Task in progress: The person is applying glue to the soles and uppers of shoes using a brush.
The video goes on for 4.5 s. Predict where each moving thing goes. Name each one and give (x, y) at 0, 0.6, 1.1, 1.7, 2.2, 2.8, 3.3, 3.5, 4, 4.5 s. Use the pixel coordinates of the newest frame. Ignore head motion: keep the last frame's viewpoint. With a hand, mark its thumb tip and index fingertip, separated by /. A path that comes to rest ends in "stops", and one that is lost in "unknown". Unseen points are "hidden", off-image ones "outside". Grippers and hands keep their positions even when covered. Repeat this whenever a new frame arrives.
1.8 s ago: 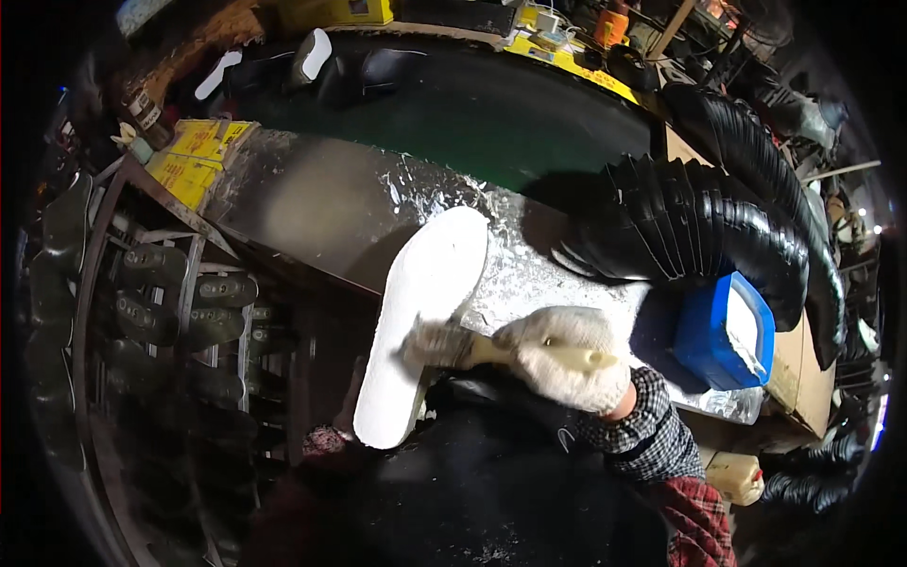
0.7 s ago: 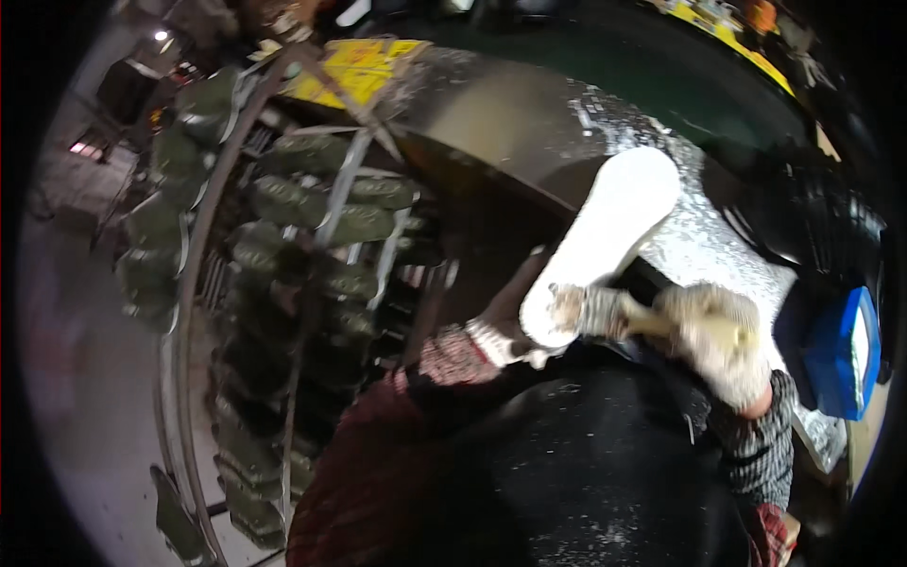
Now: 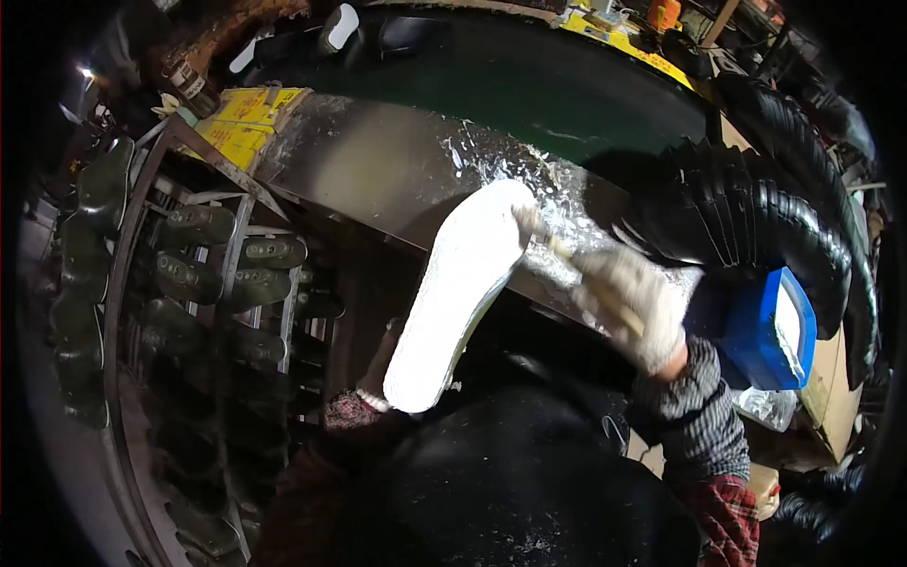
glue brush with pale handle: (574, 265) (542, 329) (800, 341) (808, 393) (711, 219) (500, 187) (619, 367) (739, 246) (655, 312) (532, 332)
green shoe last with white sole: (456, 291) (430, 195) (419, 29) stops
black shoe upper: hidden (720, 253) (736, 237) (456, 260) (521, 271) (529, 186) (586, 267) (521, 249) (501, 69) (468, 37)
left hand: (396, 318)/(441, 320) (387, 209)/(425, 218) (621, 170)/(620, 188) (362, 268)/(386, 270) (472, 276)/(478, 253) (519, 269)/(523, 274) (518, 234)/(533, 245) (474, 240)/(485, 234) (513, 127)/(498, 113) unknown
right hand: (596, 295)/(592, 265) (564, 368)/(558, 331) (798, 389)/(809, 369) (810, 388)/(812, 388) (727, 262)/(731, 223) (517, 240)/(510, 181) (679, 350)/(672, 342) (751, 277)/(746, 259) (666, 331)/(669, 318) (566, 349)/(560, 325)

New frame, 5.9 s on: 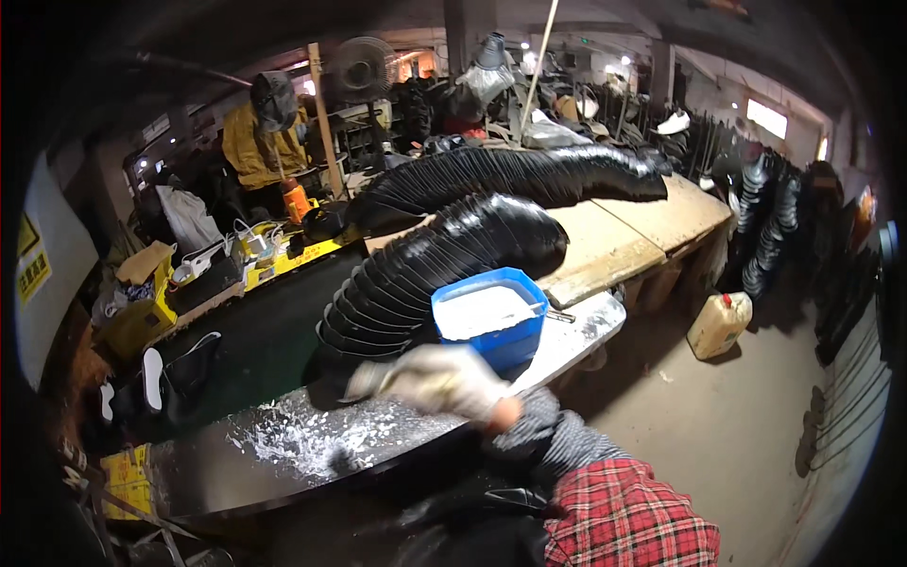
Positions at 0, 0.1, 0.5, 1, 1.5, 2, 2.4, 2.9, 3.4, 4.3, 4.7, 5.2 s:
glue brush with pale handle: (390, 380) (476, 272) (512, 305) (391, 375) (303, 474) (278, 481) (314, 522) (305, 503) (309, 534) (339, 431) (431, 372) (520, 295)
green shoe last with white sole: hidden hidden (287, 476) (304, 504) (319, 500) (304, 497) (312, 497) (311, 516) (291, 514) (153, 385) stops
black shoe upper: hidden hidden hidden hidden hidden hidden hidden hidden hidden (335, 363) (348, 365) (278, 475)
left hand: outside/(202, 545) outside/(192, 552) (257, 527)/(295, 510) (283, 546)/(337, 536) (301, 550)/(333, 527) (274, 538)/(302, 516) (300, 543)/(313, 516) (293, 565)/(319, 541) (270, 548)/(309, 531) (214, 425)/(231, 428) (318, 367)/(328, 384) (263, 539)/(271, 537)
right hand: (400, 383)/(396, 378) (491, 277)/(484, 269) (504, 291)/(519, 290) (404, 372)/(401, 364) (304, 445)/(302, 441) (272, 475)/(282, 477) (334, 516)/(316, 509) (333, 511)/(299, 504) (342, 536)/(321, 532) (352, 449)/(333, 432) (457, 382)/(448, 363) (526, 294)/(530, 290)

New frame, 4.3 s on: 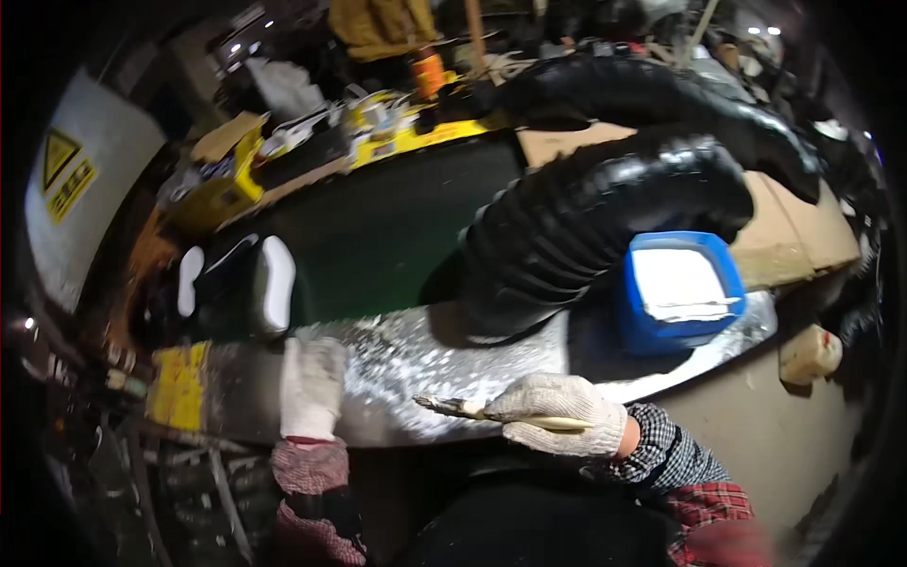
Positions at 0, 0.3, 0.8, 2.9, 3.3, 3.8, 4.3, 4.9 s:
glue brush with pale handle: (489, 414) (642, 372) (736, 291) (498, 398) (485, 417) (456, 451) (727, 260) (503, 424)
green shoe last with white sole: hidden hidden hidden hidden hidden hidden (260, 464) (378, 443)
black shoe upper: (503, 315) (517, 315) (374, 431) (320, 292) (273, 271) stops
left hand: (292, 343)/(315, 347) (455, 291)/(462, 315) (333, 493)/(342, 489) (359, 343)/(342, 330) (217, 448)/(196, 423) unknown
right hand: (501, 441)/(481, 416) (665, 394)/(665, 367) (742, 295)/(745, 290) (526, 411)/(521, 394) (509, 415)/(506, 401) (484, 447)/(475, 439) (749, 258)/(742, 252) (543, 421)/(531, 401)

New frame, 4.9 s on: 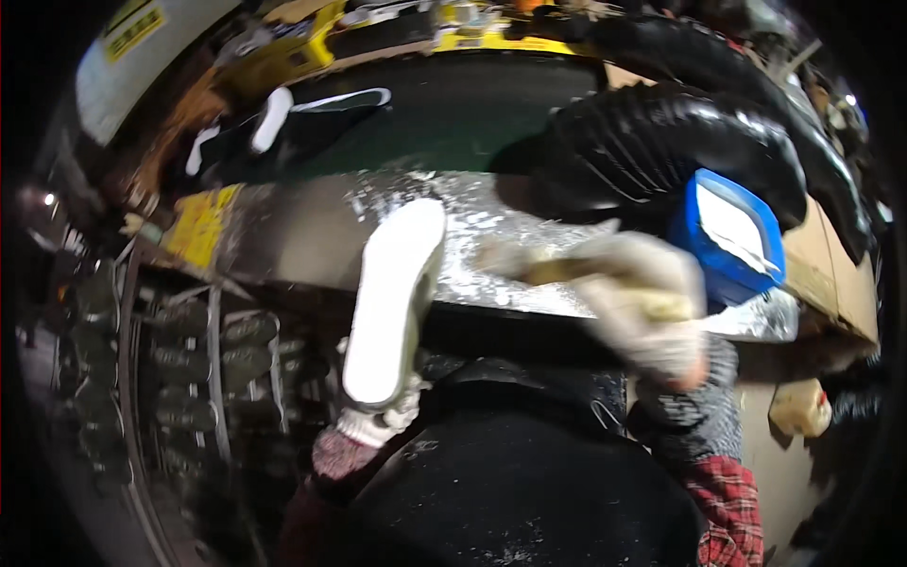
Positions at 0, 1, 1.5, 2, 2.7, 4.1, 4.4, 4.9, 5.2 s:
glue brush with pale handle: (553, 266) (398, 343) (452, 297) (475, 240) (653, 272) (505, 240) (314, 331) (594, 246) (550, 263)
green shoe last with white sole: (393, 301) (413, 300) (414, 316) (396, 325) (282, 118) stops
black shoe upper: hidden hidden hidden hidden (596, 174) (345, 270) (405, 211) (382, 253) (391, 215)
left hand: (340, 343)/(415, 354) (355, 333)/(405, 328) (344, 344)/(397, 336) (354, 353)/(400, 358) (451, 165)/(463, 178) (364, 300)/(365, 281) (408, 270)/(417, 265) (391, 260)/(403, 231) (384, 249)/(391, 233)
right hand: (596, 271)/(585, 250) (429, 317)/(421, 317) (483, 288)/(473, 280) (506, 283)/(477, 259) (667, 303)/(666, 275) (526, 228)/(519, 224) (330, 363)/(312, 307) (599, 244)/(594, 236) (575, 269)/(568, 250)

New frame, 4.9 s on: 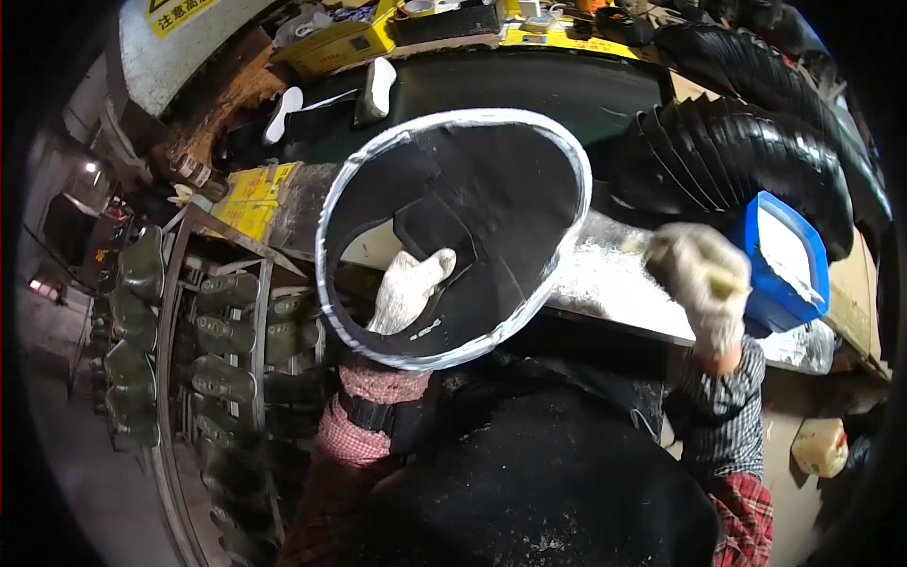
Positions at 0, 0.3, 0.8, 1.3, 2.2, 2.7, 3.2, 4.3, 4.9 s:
glue brush with pale handle: (666, 255) (618, 267) (614, 266) (534, 281) (832, 243) (823, 289) (508, 286) (589, 219) (489, 287)
green shoe last with white sole: (222, 380) (222, 380) (222, 380) (222, 380) (367, 291) (452, 296) (457, 307) (486, 300) (404, 239)
black shoe upper: (453, 237) (461, 196) (388, 83) stops
left hand: (461, 245)/(475, 217) (450, 232)/(458, 217) (407, 193)/(407, 179) (239, 412)/(217, 409) (289, 374)/(349, 323) (404, 329)/(472, 351) (421, 340)/(469, 343) (423, 321)/(466, 318) (384, 268)/(418, 263)
right hand: (673, 254)/(667, 245) (643, 276)/(638, 255) (646, 273)/(637, 262) (563, 270)/(559, 264) (846, 248)/(842, 239) (841, 286)/(829, 279) (531, 284)/(525, 279) (607, 212)/(598, 204) (514, 332)/(496, 312)

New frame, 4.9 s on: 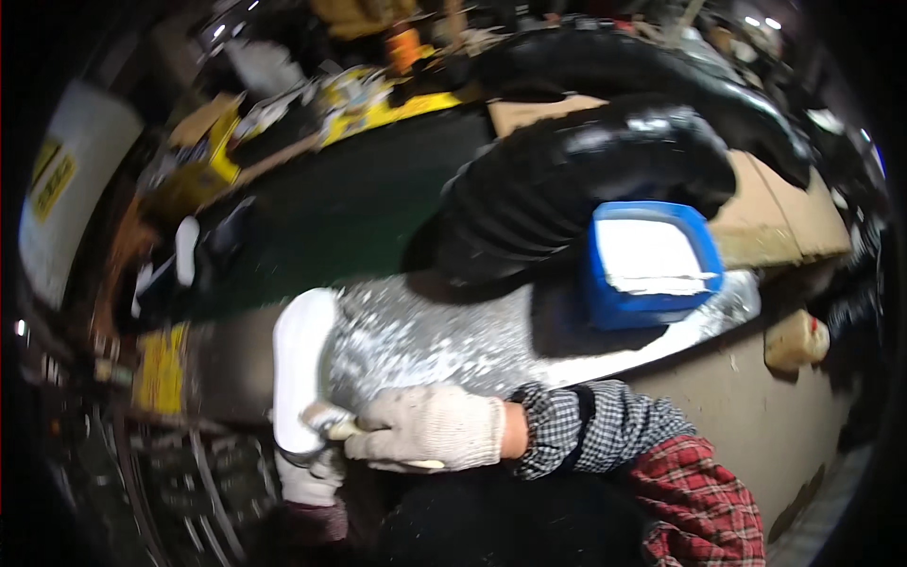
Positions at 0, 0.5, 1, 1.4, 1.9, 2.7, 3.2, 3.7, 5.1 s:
glue brush with pale handle: (347, 430) (620, 352) (715, 253) (700, 296) (608, 331) (244, 461) (405, 455) (484, 363) (448, 389)
green shoe last with white sole: (302, 369) (256, 202) stops
green shoe last with white sole: (188, 495) (188, 495) (188, 495) (188, 495) (188, 495) (188, 495) (188, 495) (188, 495) (227, 537)
black shoe upper: (475, 265) (487, 256) (259, 320) (317, 387) (280, 400) (274, 377) (279, 417) (284, 328) (219, 292)
left hand: (283, 418)/(310, 401) (418, 218)/(446, 218) (247, 353)/(240, 339) (280, 383)/(267, 351) (310, 404)/(327, 416) (333, 405)/(342, 405) (308, 412)/(318, 384) (331, 354)/(326, 331) outside
right hand: (380, 458)/(362, 446) (631, 384)/(636, 348) (709, 241)/(707, 241) (697, 289)/(700, 284) (636, 341)/(624, 329) (268, 479)/(244, 448) (443, 420)/(439, 412) (502, 367)/(493, 355) (458, 393)/(457, 374)

